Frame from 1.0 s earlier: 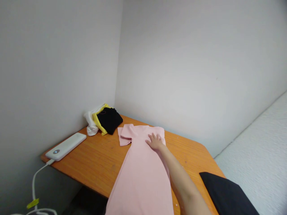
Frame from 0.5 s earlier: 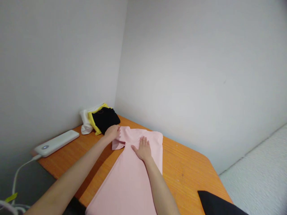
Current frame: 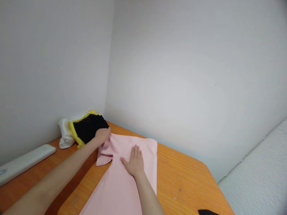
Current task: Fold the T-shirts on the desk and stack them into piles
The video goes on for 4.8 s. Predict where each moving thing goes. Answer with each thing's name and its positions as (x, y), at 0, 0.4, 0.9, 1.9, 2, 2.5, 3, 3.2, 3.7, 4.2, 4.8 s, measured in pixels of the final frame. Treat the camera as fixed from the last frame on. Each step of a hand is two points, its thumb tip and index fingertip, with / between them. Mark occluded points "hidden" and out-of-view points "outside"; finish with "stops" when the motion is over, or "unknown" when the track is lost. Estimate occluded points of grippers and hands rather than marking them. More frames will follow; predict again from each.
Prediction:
pink T-shirt: (126, 178) (122, 178) (124, 175) (121, 167) (121, 167) (115, 171) (117, 168) (111, 170) (97, 176) (180, 168) (201, 193)
left hand: (113, 135)/(111, 132) (109, 137)/(107, 135) (128, 145)/(129, 140) (75, 187)/(78, 186) (61, 201)/(62, 201) (86, 187)/(90, 184) (85, 146)/(101, 149) (100, 149)/(100, 144) (100, 154)/(99, 153) (167, 145)/(165, 138) (152, 170)/(153, 162)

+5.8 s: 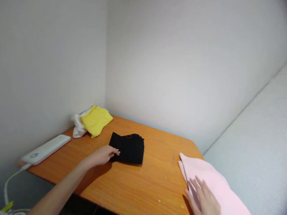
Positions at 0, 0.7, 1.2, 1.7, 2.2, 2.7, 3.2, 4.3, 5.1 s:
black T-shirt with heart print: (128, 149) (124, 168) (131, 169) (138, 158) (130, 154) (123, 156) (138, 165) (129, 167) (118, 172)
left hand: (113, 152)/(119, 153) (124, 195)/(132, 173) (100, 137)/(107, 130) unknown
right hand: (187, 194)/(190, 183) (138, 191)/(138, 184) (181, 160)/(175, 156) (208, 121)/(203, 117) (154, 159)/(154, 150) (165, 152)/(168, 154) (170, 130)/(171, 129) (121, 151)/(131, 140) (88, 213)/(91, 188)

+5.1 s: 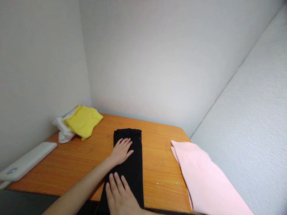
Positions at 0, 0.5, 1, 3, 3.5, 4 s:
black T-shirt with heart print: (128, 167) (126, 169) (129, 165) (198, 172) stops
yellow T-shirt: (84, 121) (84, 121) (84, 121) (90, 124) (114, 171) (114, 176)
left hand: (133, 150)/(134, 143) (102, 208)/(121, 165) (111, 171)/(114, 170) (95, 139)/(97, 139) (95, 158)/(99, 156) (109, 142)/(107, 146)
right hand: (107, 206)/(105, 184) (150, 208)/(133, 186) (145, 161)/(144, 167) unknown

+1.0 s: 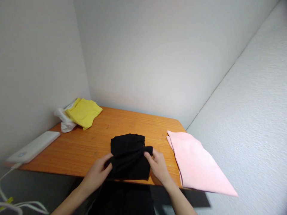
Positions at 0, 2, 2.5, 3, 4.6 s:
black T-shirt with heart print: (130, 157) (195, 164) stops
yellow T-shirt: (84, 112) (92, 120) (118, 163) (118, 167) (135, 129)
left hand: (114, 162)/(116, 161) (98, 133)/(100, 133) (99, 151)/(102, 149) (111, 137)/(110, 140) (89, 76)/(84, 61)

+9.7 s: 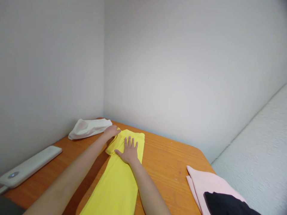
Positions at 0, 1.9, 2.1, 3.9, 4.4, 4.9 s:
yellow T-shirt: (120, 176) hidden (124, 212) (211, 168) stops
white T-shirt: (89, 128) (89, 128) (89, 128) (89, 128) (83, 112) (110, 127)

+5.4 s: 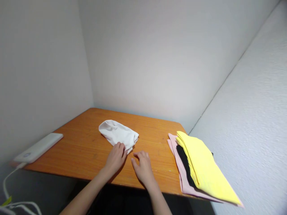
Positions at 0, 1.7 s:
white T-shirt: (119, 134) (144, 144)
left hand: (128, 152)/(125, 154) (93, 65)/(88, 55)
right hand: (133, 160)/(133, 156) (226, 88)/(216, 81)

